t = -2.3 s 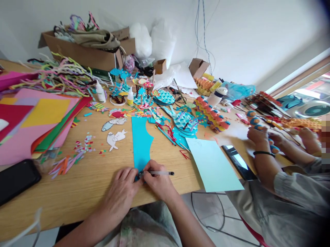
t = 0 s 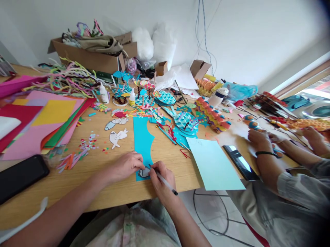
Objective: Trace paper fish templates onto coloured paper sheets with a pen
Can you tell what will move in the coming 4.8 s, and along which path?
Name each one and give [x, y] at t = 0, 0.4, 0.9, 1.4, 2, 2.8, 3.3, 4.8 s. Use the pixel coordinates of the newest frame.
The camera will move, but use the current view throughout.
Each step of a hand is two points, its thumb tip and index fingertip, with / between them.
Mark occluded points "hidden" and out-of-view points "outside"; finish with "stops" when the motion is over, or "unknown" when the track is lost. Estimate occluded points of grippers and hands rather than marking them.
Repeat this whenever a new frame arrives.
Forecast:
clear pen with black tip: [164, 180] [169, 184] [158, 184] [157, 184] [157, 183] [157, 183] [163, 183] [169, 179]
white paper fish template with dark outline: [144, 173] [145, 173] [141, 172] [140, 173] [140, 172] [141, 172] [145, 173] [121, 124]
left hand: [143, 167]/[145, 172] [143, 171]/[144, 171] [142, 172]/[144, 170] [142, 171]/[144, 170] [142, 171]/[144, 170] [143, 170]/[144, 170] [143, 168]/[144, 171] [121, 127]/[122, 122]
right hand: [152, 169]/[150, 170] [154, 172]/[153, 175] [144, 178]/[142, 180] [144, 178]/[141, 179] [145, 178]/[142, 180] [145, 178]/[142, 179] [155, 174]/[151, 166] [159, 170]/[158, 163]

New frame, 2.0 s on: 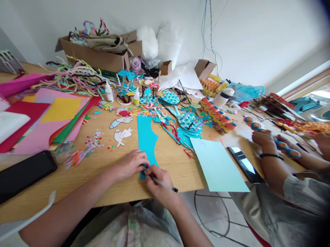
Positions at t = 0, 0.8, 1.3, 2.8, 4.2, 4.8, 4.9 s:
clear pen with black tip: [161, 183] [161, 182] [167, 182] [173, 179] [165, 186] stops
white paper fish template with dark outline: [144, 171] [145, 171] [149, 172] [126, 123] [124, 125] stops
left hand: [146, 170]/[148, 169] [147, 169]/[148, 169] [147, 167]/[148, 169] [126, 125]/[127, 121] [144, 162]/[144, 165] stops
right hand: [149, 176]/[147, 179] [150, 177]/[146, 178] [159, 173]/[155, 165] [163, 169]/[162, 163] [152, 177]/[150, 178] stops

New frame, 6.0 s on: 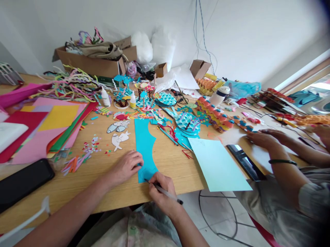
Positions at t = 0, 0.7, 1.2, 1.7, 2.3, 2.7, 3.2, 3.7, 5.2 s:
right hand: [152, 185]/[150, 188] [150, 179]/[147, 180] [152, 183]/[149, 184] [152, 181]/[149, 183] [151, 180]/[147, 181] [153, 185]/[150, 187] [153, 184]/[151, 187] [151, 182]/[147, 183] [151, 183]/[147, 184]

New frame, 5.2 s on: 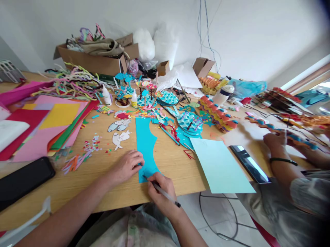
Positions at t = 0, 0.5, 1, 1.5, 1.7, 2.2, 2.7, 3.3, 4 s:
clear pen with black tip: [163, 191] [163, 191] [163, 191] [163, 191] [163, 191] [173, 187] [180, 187] [177, 184] [178, 190]
left hand: [142, 165]/[142, 168] [142, 165]/[143, 168] [142, 166]/[142, 168] [142, 165]/[143, 168] [142, 165]/[143, 168] [143, 165]/[143, 168] [139, 159]/[142, 162] [125, 124]/[123, 122] [126, 121]/[125, 121]
right hand: [152, 183]/[148, 184] [151, 182]/[148, 184] [151, 182]/[148, 184] [151, 182]/[148, 184] [151, 182]/[148, 184] [159, 177]/[158, 180] [168, 172]/[165, 173] [170, 174]/[167, 174] [169, 175]/[167, 174]

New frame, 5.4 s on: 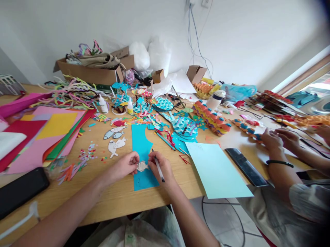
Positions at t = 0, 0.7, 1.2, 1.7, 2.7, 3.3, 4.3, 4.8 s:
clear pen with black tip: [158, 167] [154, 167] [154, 167] [158, 170] [154, 171] [154, 171] [157, 174] [157, 172]
left hand: [139, 166]/[138, 163] [134, 168]/[140, 172] [138, 171]/[139, 173] [138, 170]/[139, 173] [138, 167]/[140, 170] stops
right hand: [150, 162]/[148, 157] [149, 162]/[145, 160] [150, 164]/[145, 160] [153, 168]/[149, 164] [149, 168]/[144, 164] [148, 167]/[144, 164] [147, 165]/[144, 166] [146, 170]/[143, 172]

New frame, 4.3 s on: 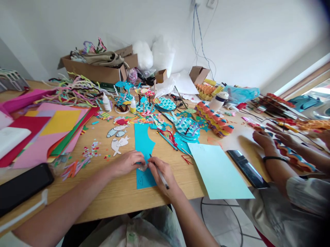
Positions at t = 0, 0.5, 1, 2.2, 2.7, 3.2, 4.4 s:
right hand: [151, 164]/[147, 165] [149, 169]/[146, 171] [145, 170]/[142, 171] [145, 171]/[142, 172] [148, 173]/[145, 174] [145, 171]/[142, 172] [145, 171]/[142, 172]

